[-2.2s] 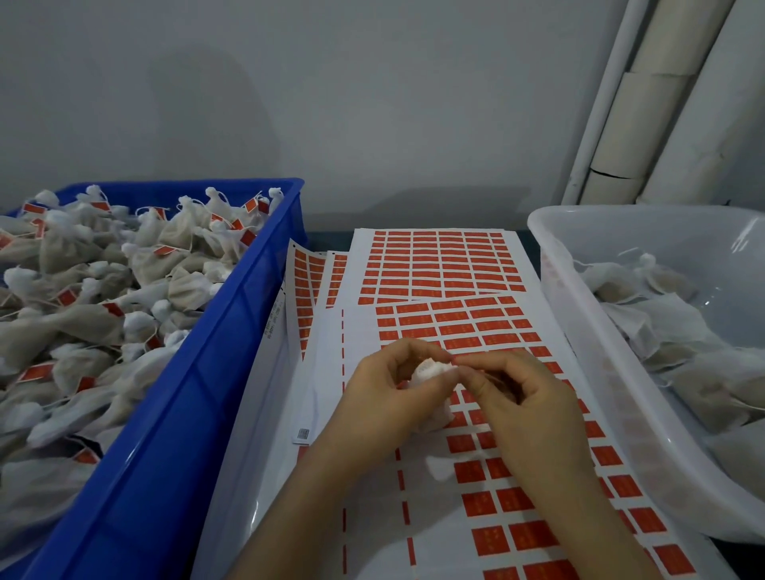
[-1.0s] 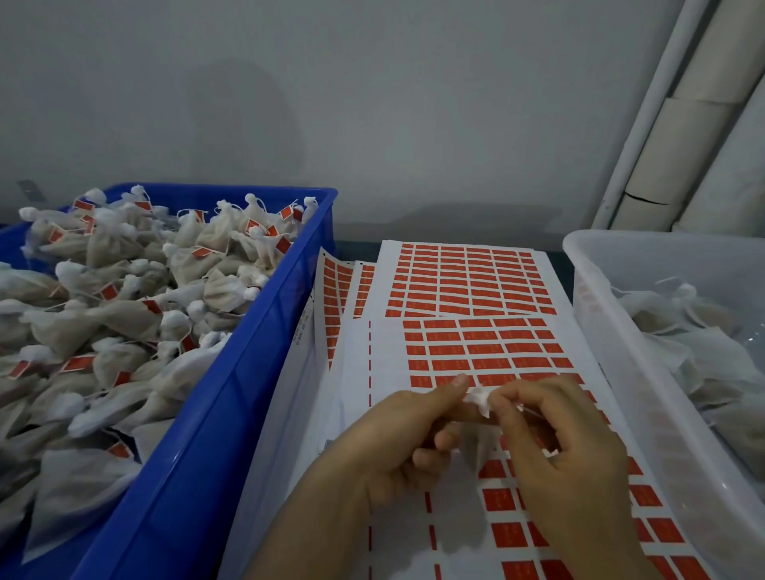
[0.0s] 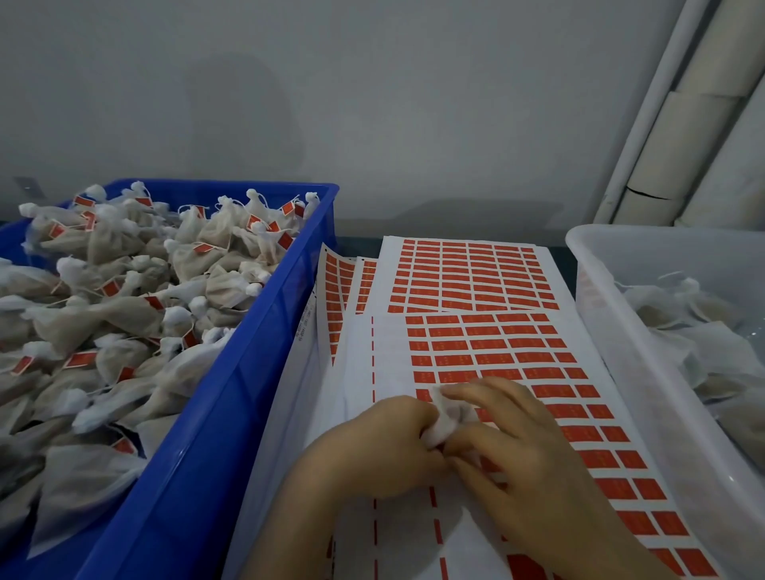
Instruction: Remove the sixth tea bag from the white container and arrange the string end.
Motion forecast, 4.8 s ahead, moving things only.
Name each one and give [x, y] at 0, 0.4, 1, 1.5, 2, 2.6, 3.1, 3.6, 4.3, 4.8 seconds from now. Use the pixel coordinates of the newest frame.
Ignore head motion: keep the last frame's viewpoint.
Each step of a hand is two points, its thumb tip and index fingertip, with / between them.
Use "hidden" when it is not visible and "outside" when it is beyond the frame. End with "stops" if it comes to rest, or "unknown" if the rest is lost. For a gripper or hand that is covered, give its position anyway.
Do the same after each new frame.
white drawstring tea bag: [449, 423] [456, 401] [454, 391] [459, 419] [483, 436] [465, 428] [470, 455] [475, 432] [474, 463] [477, 496]
left hand: [453, 448]/[450, 448] [468, 385]/[457, 326] [455, 368]/[458, 388] [465, 368]/[475, 371] [486, 397]/[497, 405] [462, 352]/[469, 355] [498, 372]/[506, 373] [518, 399]/[516, 389] [497, 365]/[528, 404] [528, 441]/[534, 462]
right hand: [447, 450]/[437, 431] [457, 427]/[463, 423] [459, 415]/[471, 405] [477, 403]/[477, 398] [496, 396]/[485, 384] [517, 386]/[493, 363] [500, 408]/[475, 402] [523, 378]/[517, 391] [541, 372]/[536, 387] [545, 374]/[544, 393]

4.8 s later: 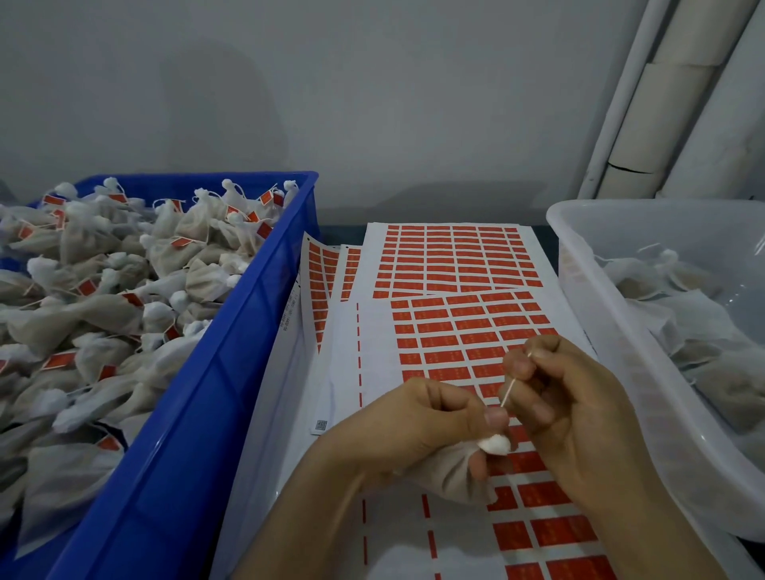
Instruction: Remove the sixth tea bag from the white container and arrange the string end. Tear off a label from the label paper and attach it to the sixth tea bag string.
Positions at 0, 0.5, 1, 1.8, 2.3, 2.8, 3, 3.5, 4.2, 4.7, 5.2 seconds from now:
white drawstring tea bag: [460, 469] [428, 483] [393, 446] [367, 426] [378, 431] [387, 434] [390, 433] [392, 437] [395, 439] [394, 432] [414, 428]
small red label: [412, 375] [412, 375] [412, 375] [412, 375] [412, 375] [412, 375] [412, 375] [424, 367] [423, 367] [488, 339] [492, 324]
partly used sheet of red labels: [514, 454] [514, 454] [514, 454] [514, 454] [436, 430] [424, 452] [432, 451] [439, 450] [439, 448] [480, 436] [480, 436]
left hand: [508, 412]/[515, 433] [478, 393]/[494, 407] [415, 363]/[416, 370] [364, 331]/[359, 337] [403, 352]/[400, 355] [387, 344]/[396, 357] [385, 341]/[393, 355] [388, 346]/[394, 356] [389, 346]/[395, 358] [376, 331]/[368, 339] [431, 331]/[435, 323]
right hand: [525, 348]/[523, 366] [506, 348]/[502, 350] [427, 391]/[451, 343] [441, 388]/[461, 343] [435, 368]/[446, 331] [406, 379]/[429, 353] [404, 378]/[426, 353] [415, 377]/[418, 362] [427, 371]/[424, 364] [503, 336]/[489, 346] [496, 335]/[504, 320]

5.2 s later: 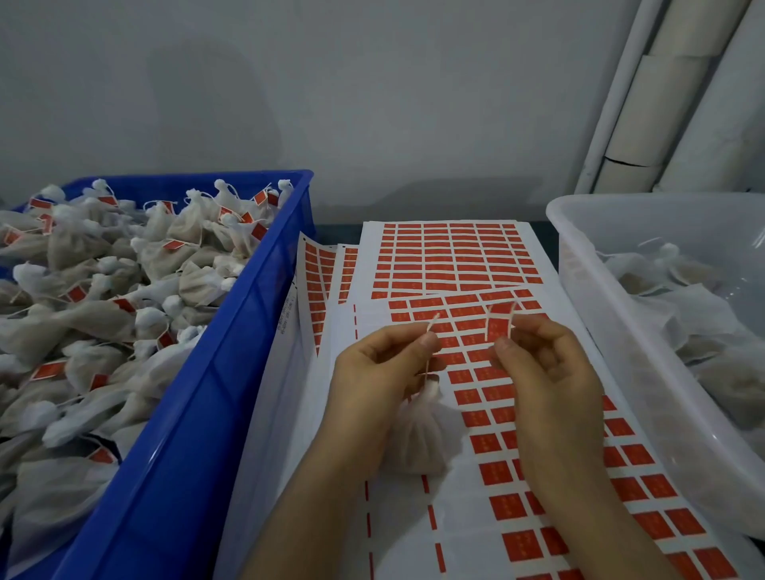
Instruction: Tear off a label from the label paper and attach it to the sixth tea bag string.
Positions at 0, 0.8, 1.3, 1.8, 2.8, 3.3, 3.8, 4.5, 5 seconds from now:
white drawstring tea bag: [417, 433] [441, 446] [440, 450] [448, 449] [446, 457] [442, 450] [443, 443] stops
small red label: [498, 328] [474, 352] [476, 352] [478, 355] [485, 370] [471, 361] [457, 348] [470, 339] [472, 348]
left hand: [432, 333]/[436, 324] [456, 347]/[473, 341] [455, 348]/[471, 342] [486, 361]/[486, 345] [483, 353]/[498, 367] [461, 345]/[470, 343] [455, 343]/[431, 329] [466, 345]/[462, 322] [460, 349]/[467, 332]
right hand: [499, 336]/[507, 320] [480, 353]/[475, 331] [479, 353]/[476, 331] [496, 344]/[490, 324] [508, 346]/[491, 349] [502, 335]/[485, 318] [465, 354]/[467, 349] [481, 355]/[473, 340] [473, 359]/[470, 341]

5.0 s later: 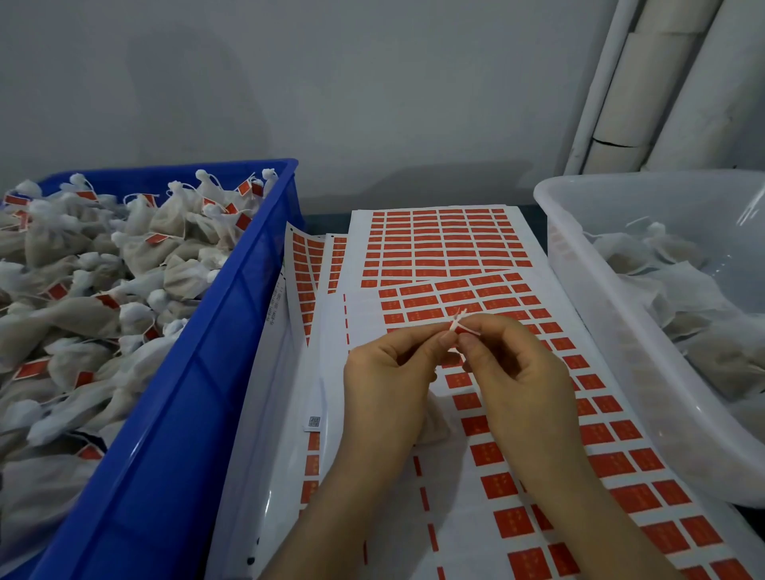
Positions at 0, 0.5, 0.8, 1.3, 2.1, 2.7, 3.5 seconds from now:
left hand: [449, 333]/[455, 315] [450, 329]/[459, 320] [449, 322]/[457, 319] [444, 320]/[454, 323] [431, 316]/[439, 320] [432, 320]/[441, 321] [416, 309]/[444, 310]
right hand: [461, 341]/[457, 323] [467, 335]/[461, 322] [474, 331]/[488, 302] [468, 330]/[501, 309] [481, 317]/[461, 322] [457, 336]/[461, 337] [467, 329]/[468, 326]

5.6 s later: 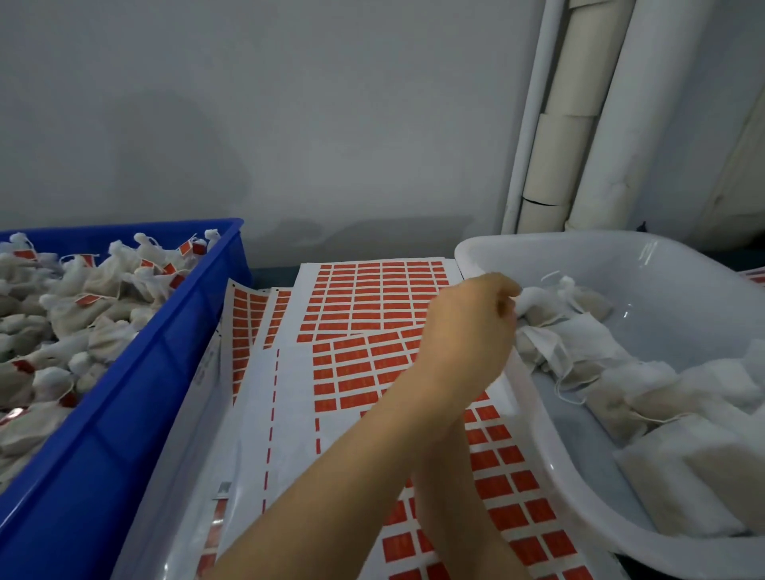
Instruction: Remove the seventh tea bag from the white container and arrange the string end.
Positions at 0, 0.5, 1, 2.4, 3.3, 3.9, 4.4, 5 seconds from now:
white drawstring tea bag: [583, 342] [520, 332] [455, 321] [361, 428] [368, 435] [363, 429] [367, 436] [370, 452]

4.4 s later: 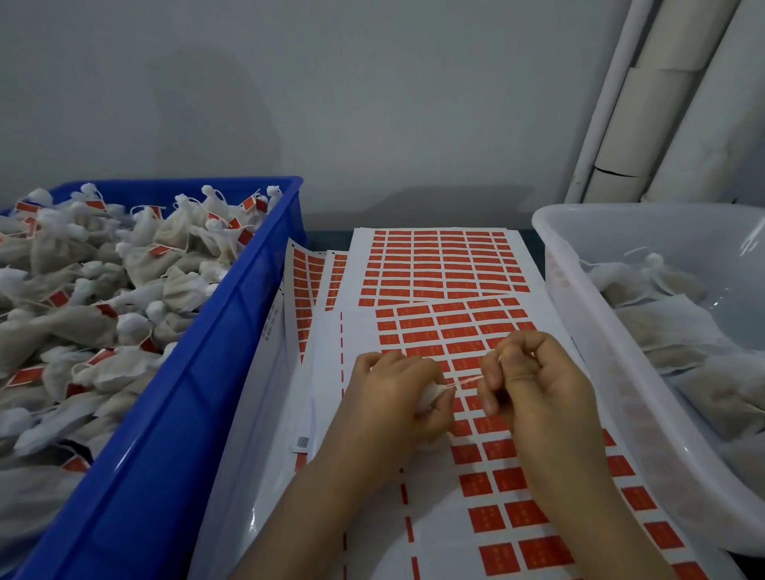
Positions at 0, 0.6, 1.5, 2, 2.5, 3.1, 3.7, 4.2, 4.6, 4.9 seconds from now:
white drawstring tea bag: [433, 404] [433, 420] [424, 395] [429, 385] [405, 397] [425, 390] [415, 392] [421, 389] [416, 399] [428, 416]
left hand: [461, 389]/[449, 379] [446, 357]/[458, 372] [457, 356]/[450, 375] [423, 352]/[442, 370] [424, 370]/[424, 402] [421, 377]/[434, 347] [412, 358]/[421, 376] [420, 353]/[429, 347] [418, 354]/[422, 345] [432, 362]/[452, 354]
right hand: [505, 339]/[485, 360] [446, 372]/[452, 361] [466, 360]/[467, 369] [425, 388]/[425, 379] [423, 395]/[427, 392] [420, 412]/[412, 395] [421, 399]/[432, 394] [412, 385]/[429, 389] [430, 383]/[432, 375] [436, 374]/[439, 368]

